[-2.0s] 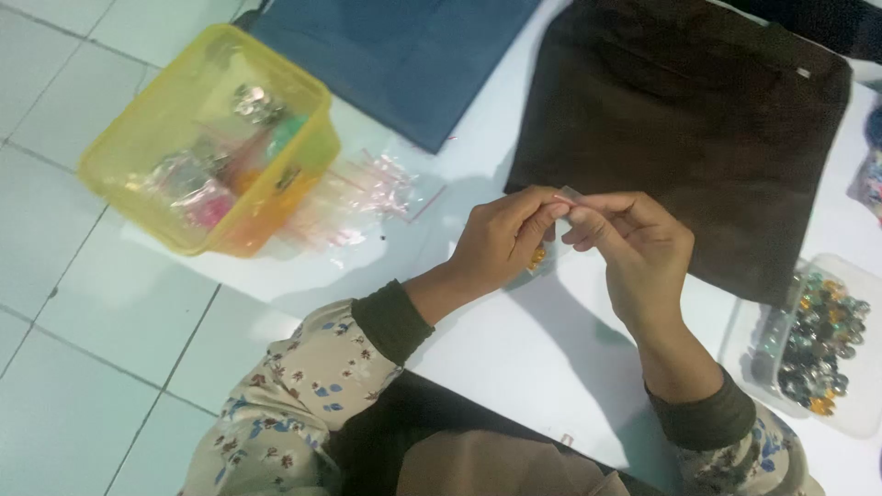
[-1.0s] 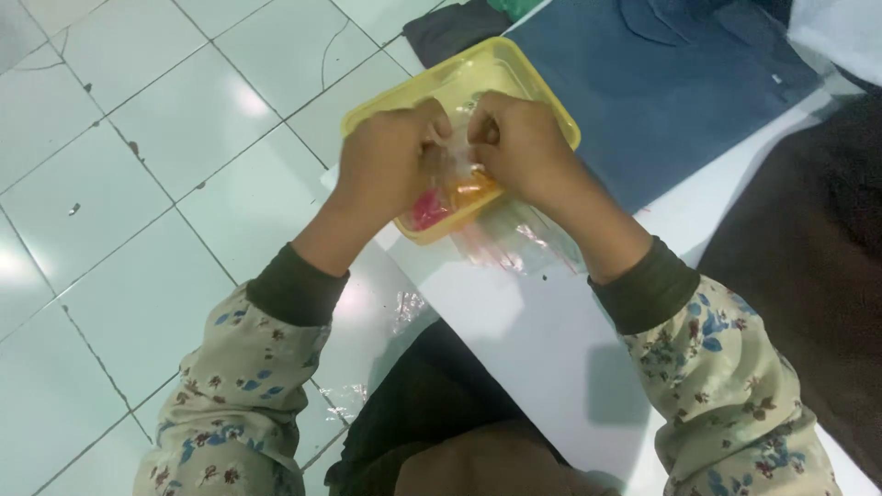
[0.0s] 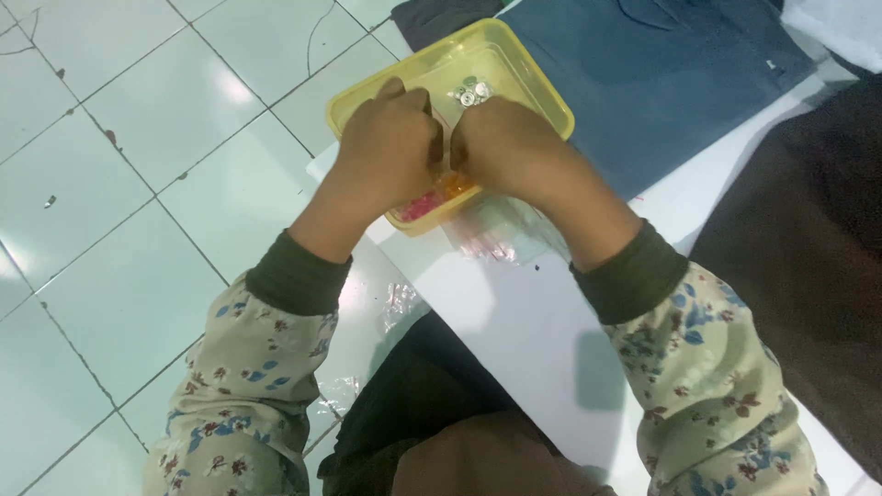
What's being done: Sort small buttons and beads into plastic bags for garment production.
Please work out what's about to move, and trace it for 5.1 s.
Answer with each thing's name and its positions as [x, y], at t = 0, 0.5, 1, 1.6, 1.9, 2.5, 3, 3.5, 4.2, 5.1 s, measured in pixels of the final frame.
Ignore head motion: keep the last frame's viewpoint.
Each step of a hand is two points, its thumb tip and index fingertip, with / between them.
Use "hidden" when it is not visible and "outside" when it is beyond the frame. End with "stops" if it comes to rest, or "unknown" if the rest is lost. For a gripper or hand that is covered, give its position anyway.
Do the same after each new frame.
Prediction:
small zip bag filled with orange buttons: [448, 174] [505, 182] hidden hidden hidden hidden hidden hidden hidden hidden
left hand: [428, 175]/[424, 152] [662, 274]/[679, 265] outside outside outside outside [826, 427]/[860, 432] [739, 366]/[756, 360] [844, 442]/outside outside
right hand: [463, 170]/[473, 160] [696, 274]/[692, 261] outside outside outside outside outside [771, 377]/[773, 370] outside outside

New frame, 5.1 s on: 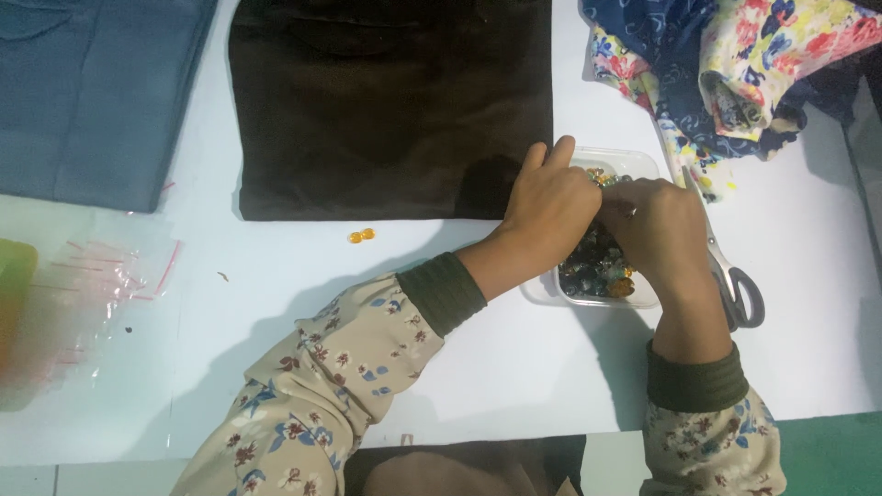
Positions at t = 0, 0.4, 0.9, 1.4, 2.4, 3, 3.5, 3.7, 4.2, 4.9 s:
orange button: hidden hidden hidden [421, 220] [354, 245] stops
left hand: [579, 198]/[578, 199] [590, 209]/[577, 216] [578, 198]/[583, 204] [414, 233]/[413, 220] [337, 257]/[330, 247] [482, 264]/[486, 253] [571, 182]/[581, 201] [573, 184]/[585, 195] [572, 179]/[591, 184] [585, 184]/[598, 175]
right hand: [614, 209]/[602, 196] [611, 213]/[601, 198] [612, 203]/[607, 193] [470, 243]/[468, 237] [364, 246]/[353, 249] [532, 191]/[519, 184] [628, 200]/[615, 187] [623, 209]/[608, 192] [640, 206]/[610, 207] [597, 194]/[608, 196]

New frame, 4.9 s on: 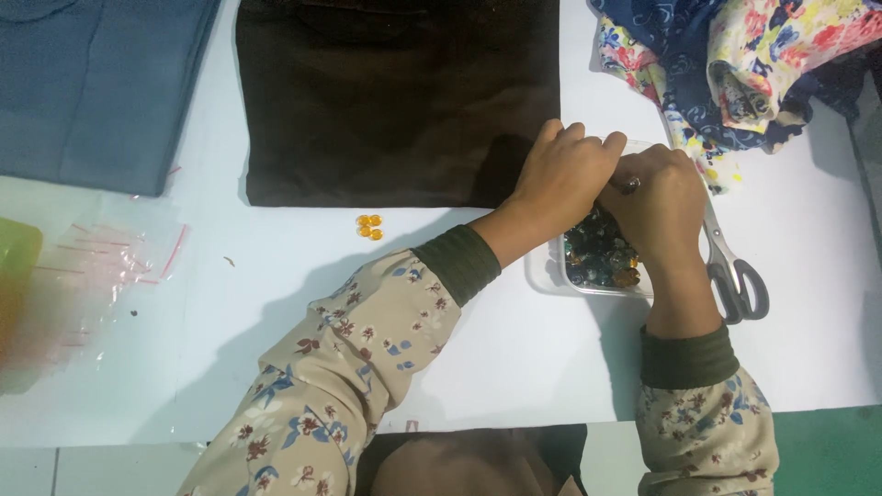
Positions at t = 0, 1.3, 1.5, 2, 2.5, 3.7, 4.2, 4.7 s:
left hand: [591, 170]/[605, 161] [353, 252]/[354, 247] [351, 252]/[351, 247] [385, 245]/[385, 225] [576, 189]/[585, 178] [589, 166]/[585, 174] [594, 185]/[585, 191] [606, 175]/[587, 194]
right hand: [603, 182]/[614, 183] [379, 248]/[375, 241] [381, 247]/[379, 245] [426, 219]/[430, 217] [618, 166]/[615, 154] [617, 180]/[608, 180] [627, 183]/[618, 172] [625, 174]/[623, 170]

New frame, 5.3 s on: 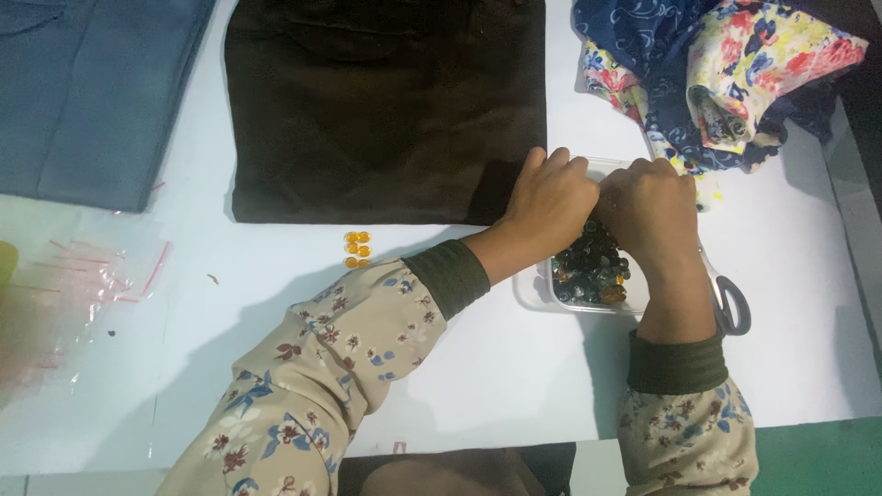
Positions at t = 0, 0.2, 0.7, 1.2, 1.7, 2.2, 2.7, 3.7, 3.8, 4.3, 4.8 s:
small clear zip bag with red seal: hidden hidden hidden hidden hidden hidden [14, 319] [123, 290] [165, 279] [279, 225] [279, 248]
orange button: hidden hidden [438, 257] [397, 272] [359, 285] [352, 283] stops
left hand: [583, 215]/[582, 203] [572, 185]/[585, 201] [397, 237]/[403, 225] [343, 284]/[348, 277] [332, 284]/[334, 276] [101, 318]/[76, 301] [14, 356]/[11, 342] [93, 319]/[54, 281] [142, 291]/[122, 267] [287, 224]/[270, 223] [301, 249]/[274, 242]
right hand: [608, 194]/[618, 192] [611, 192]/[612, 189] [441, 255]/[436, 245] [362, 288]/[360, 282] [351, 295]/[364, 287] [145, 410]/[151, 398] [47, 334]/[16, 327] [163, 298]/[158, 264] [214, 274]/[203, 238] [282, 225]/[287, 185] [296, 251]/[283, 242]

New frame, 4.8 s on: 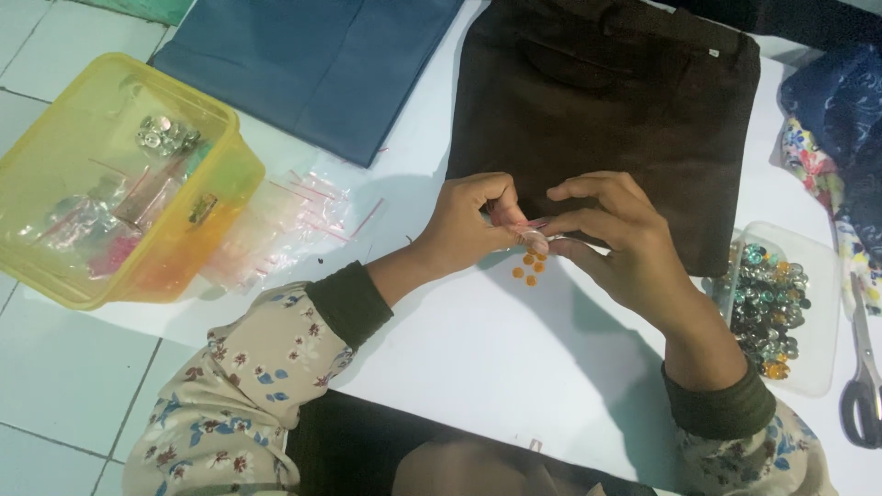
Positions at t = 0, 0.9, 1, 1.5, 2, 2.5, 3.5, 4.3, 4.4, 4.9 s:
small clear zip bag with red seal: [529, 233] [525, 249] [524, 247] [515, 224] [511, 210] [516, 218] [515, 205] [523, 214] [530, 226] [519, 212]
orange button: [518, 273] [518, 273] [518, 273] [518, 273] [516, 275] [538, 239] hidden hidden hidden hidden
left hand: [547, 239]/[519, 226] [534, 288]/[543, 214] [529, 279]/[527, 215] [529, 247]/[513, 198] [528, 238]/[510, 182] [537, 246]/[522, 190] [532, 233]/[513, 182] [538, 242]/[521, 188] [546, 259]/[535, 201] [534, 242]/[519, 188]
right hand: [546, 240]/[546, 229] [540, 256]/[541, 252] [534, 264]/[529, 245] [537, 254]/[533, 225] [518, 281]/[512, 272] [540, 248]/[542, 235] [544, 295]/[536, 289] [547, 253]/[555, 228] [560, 235]/[564, 217] [550, 269]/[541, 262]

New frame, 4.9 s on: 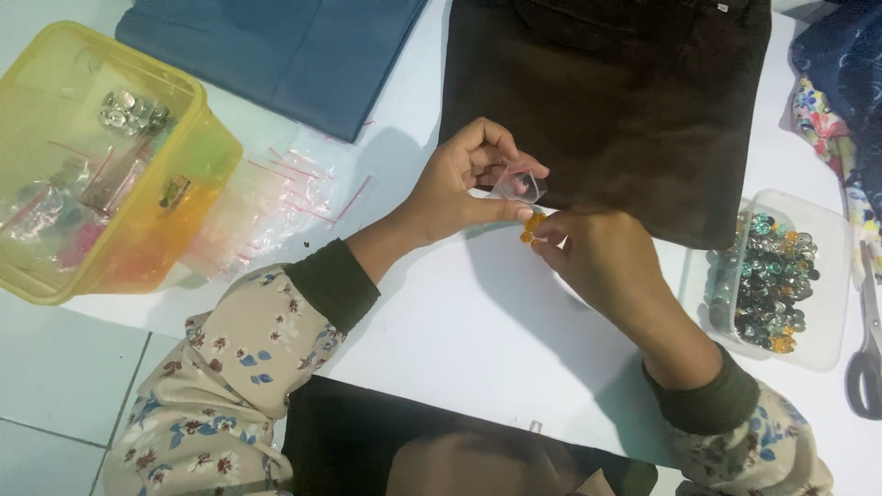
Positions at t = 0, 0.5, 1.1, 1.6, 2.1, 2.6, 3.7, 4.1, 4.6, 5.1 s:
small clear zip bag with red seal: [515, 186] [521, 192] [508, 173] [509, 176] [527, 200] [512, 183] [510, 175] [510, 178] [526, 200] [509, 178]
orange button: [535, 244] [550, 213] hidden hidden hidden hidden hidden hidden hidden hidden
left hand: [531, 218]/[515, 159] [536, 226]/[519, 162] [530, 201]/[506, 141] [528, 206]/[506, 145] [541, 233]/[528, 170] [533, 213]/[511, 154] [528, 205]/[507, 144] [529, 204]/[507, 146] [541, 230]/[528, 168] [527, 200]/[505, 146]
right hand: [549, 246]/[540, 239] [553, 227]/[548, 205] [539, 234]/[527, 222] [530, 248]/[528, 240] [553, 201]/[550, 185] [552, 238]/[547, 228] [538, 222]/[535, 215] [533, 233]/[530, 229] [540, 200]/[542, 184] [550, 225]/[549, 207]

